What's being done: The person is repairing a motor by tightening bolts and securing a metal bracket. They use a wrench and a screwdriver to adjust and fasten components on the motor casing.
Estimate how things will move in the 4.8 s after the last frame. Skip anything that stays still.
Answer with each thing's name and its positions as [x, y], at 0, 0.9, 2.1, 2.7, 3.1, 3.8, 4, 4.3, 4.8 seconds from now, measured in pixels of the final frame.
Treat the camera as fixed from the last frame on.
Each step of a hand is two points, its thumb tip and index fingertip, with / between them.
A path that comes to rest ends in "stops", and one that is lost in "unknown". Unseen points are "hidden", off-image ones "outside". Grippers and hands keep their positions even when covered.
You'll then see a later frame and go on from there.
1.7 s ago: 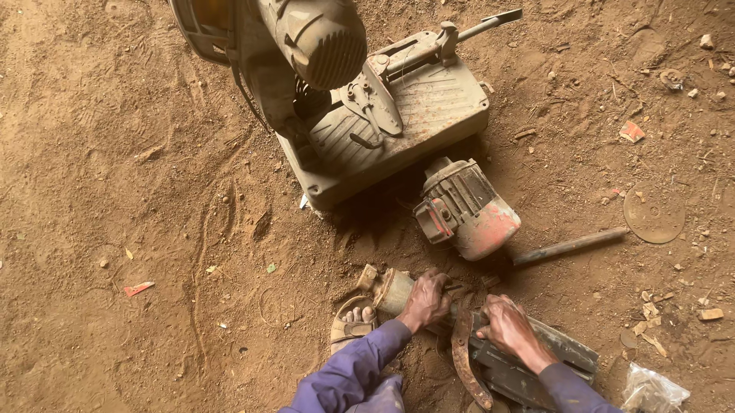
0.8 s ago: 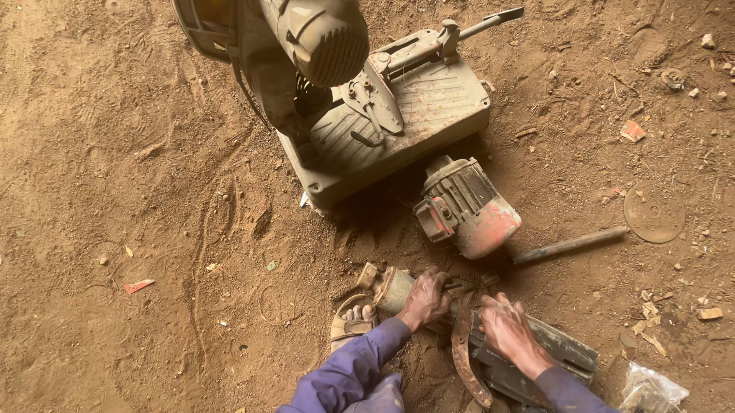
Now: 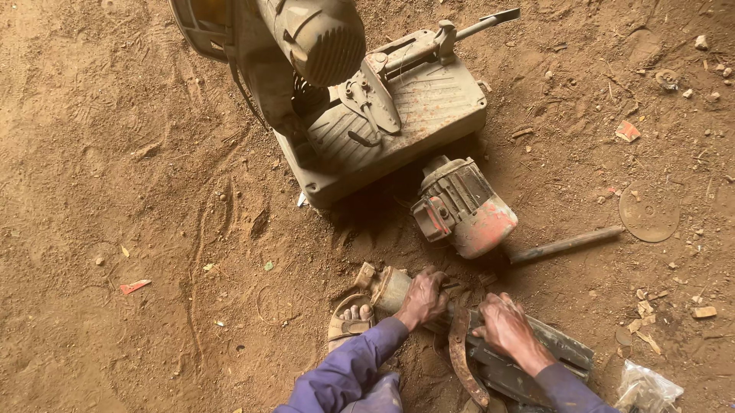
right hand: [476, 330]/[489, 321] [485, 307]/[483, 313] [477, 315]/[479, 308] [485, 316]/[474, 304] [474, 324]/[482, 321] [480, 301]/[481, 317] [488, 300]/[474, 309] [485, 304]/[474, 303] [483, 299]/[476, 309]

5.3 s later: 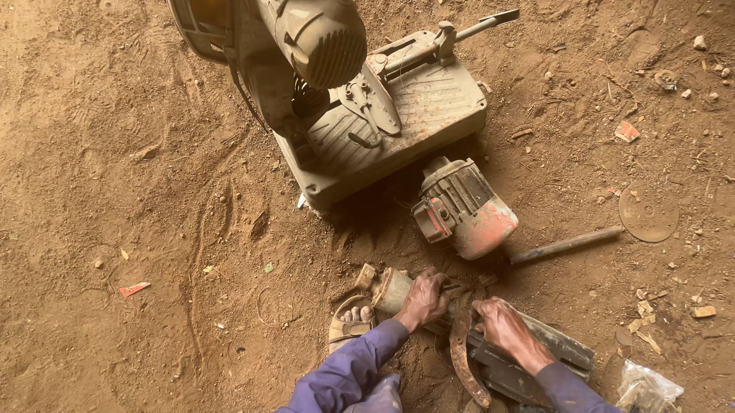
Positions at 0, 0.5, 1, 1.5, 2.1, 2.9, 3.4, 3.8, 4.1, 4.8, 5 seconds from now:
right hand: [485, 299]/[478, 308] [487, 300]/[477, 302] [482, 302]/[477, 312] [477, 311]/[474, 303] [474, 326]/[478, 318] [474, 337]/[490, 328] [474, 330]/[485, 327] [475, 337]/[490, 328] [476, 333]/[488, 327] [477, 328]/[482, 324] [476, 338]/[490, 328]

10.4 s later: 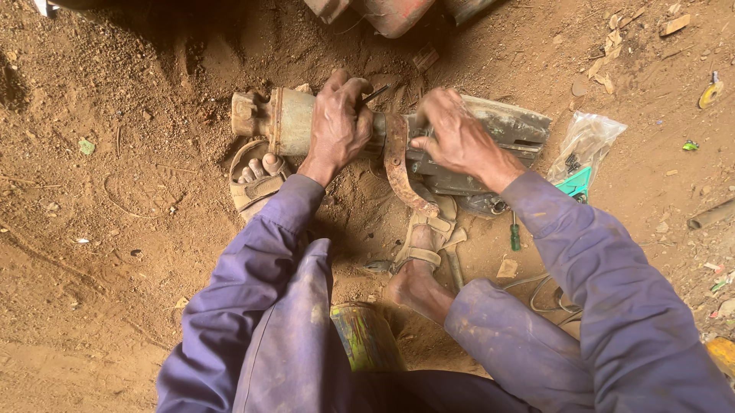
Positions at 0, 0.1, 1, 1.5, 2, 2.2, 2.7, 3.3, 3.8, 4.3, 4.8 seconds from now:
small metal wrench: [374, 94] [374, 93] [374, 93] [374, 94] [374, 94] [375, 93] [364, 91] [248, 143] [175, 187] [206, 97] hidden
small dark bolt: hidden hidden hidden hidden [413, 114] [414, 130] [537, 122] [571, 191] hidden hidden hidden
left hand: [354, 104]/[366, 87] [352, 105]/[364, 87] [353, 104]/[365, 87] [354, 105]/[365, 85] [354, 103]/[367, 88] [353, 105]/[366, 89] [346, 107]/[360, 83] [266, 163]/[259, 174] [171, 156]/[171, 174] [219, 86]/[215, 97] [227, 75]/[240, 117]
right hand: [416, 144]/[426, 126] [415, 135]/[423, 132] [411, 142]/[420, 118] [416, 133]/[427, 134] [413, 127]/[412, 113] [407, 140]/[413, 130] [528, 135]/[533, 122] [559, 188]/[562, 185] [586, 163]/[579, 164] [548, 116]/[516, 113] [544, 106]/[507, 113]

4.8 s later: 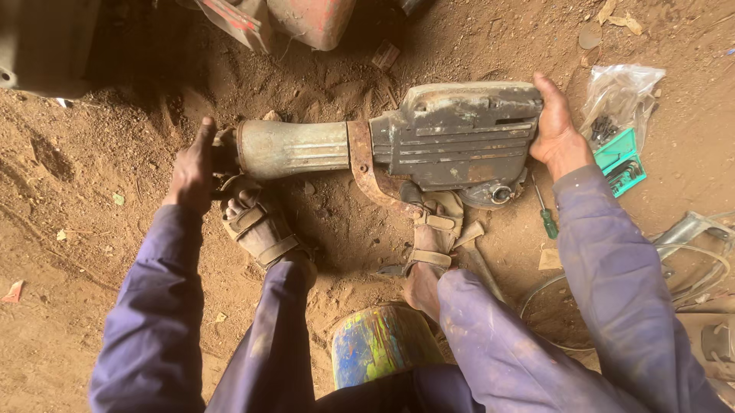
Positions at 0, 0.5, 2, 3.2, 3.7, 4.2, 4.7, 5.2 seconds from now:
grey demolition hammer motor with rusty bracket: [388, 142] [391, 149] [378, 120] [383, 172] stops
small metal wrench: hidden hidden [149, 101] [148, 159] [416, 273] [332, 199] [323, 182] [334, 187]
left hand: [202, 120]/[231, 151] [217, 152]/[229, 141] [150, 106]/[174, 111] [154, 166]/[180, 178] [377, 304]/[406, 277] [336, 195]/[342, 196] [337, 183]/[336, 184] [332, 176]/[320, 187]
right hand: [542, 72]/[504, 89] [544, 89]/[513, 94] [597, 117]/[580, 111] [553, 176]/[542, 164] [490, 281]/[481, 284] [615, 301]/[600, 302] [426, 255]/[419, 252] [408, 274]/[408, 276]

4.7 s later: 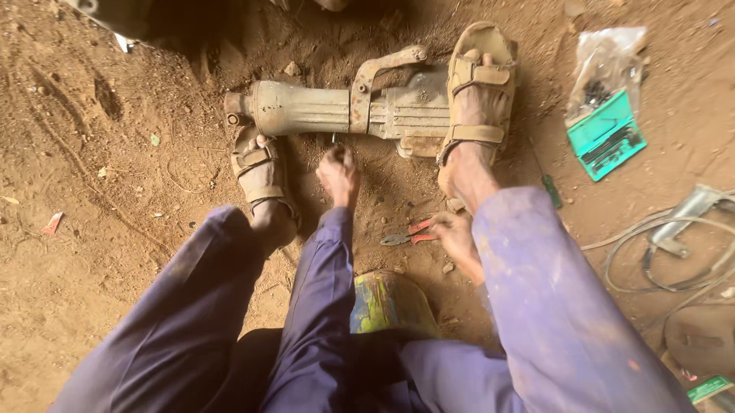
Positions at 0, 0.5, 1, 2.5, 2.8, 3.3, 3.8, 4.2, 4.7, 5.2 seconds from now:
small metal wrench: [334, 141] [344, 149] [363, 170] [359, 176] [363, 160] [368, 132] stops
left hand: [347, 141]/[346, 146] [343, 138]/[331, 148] [363, 148]/[364, 147] [362, 110]/[365, 120] [373, 135]/[376, 119] [365, 119]/[372, 119] [360, 120]/[360, 135] [366, 121]/[365, 131] [363, 123]/[371, 132] [357, 124]/[375, 140]
right hand: [430, 221]/[423, 219] [411, 234]/[412, 238] [366, 175]/[360, 175] [363, 167]/[351, 169] [364, 160]/[357, 160] [368, 142]/[357, 151] [372, 201]/[366, 206] [381, 202]/[376, 206] [389, 208]/[384, 213] [398, 214]/[394, 215]

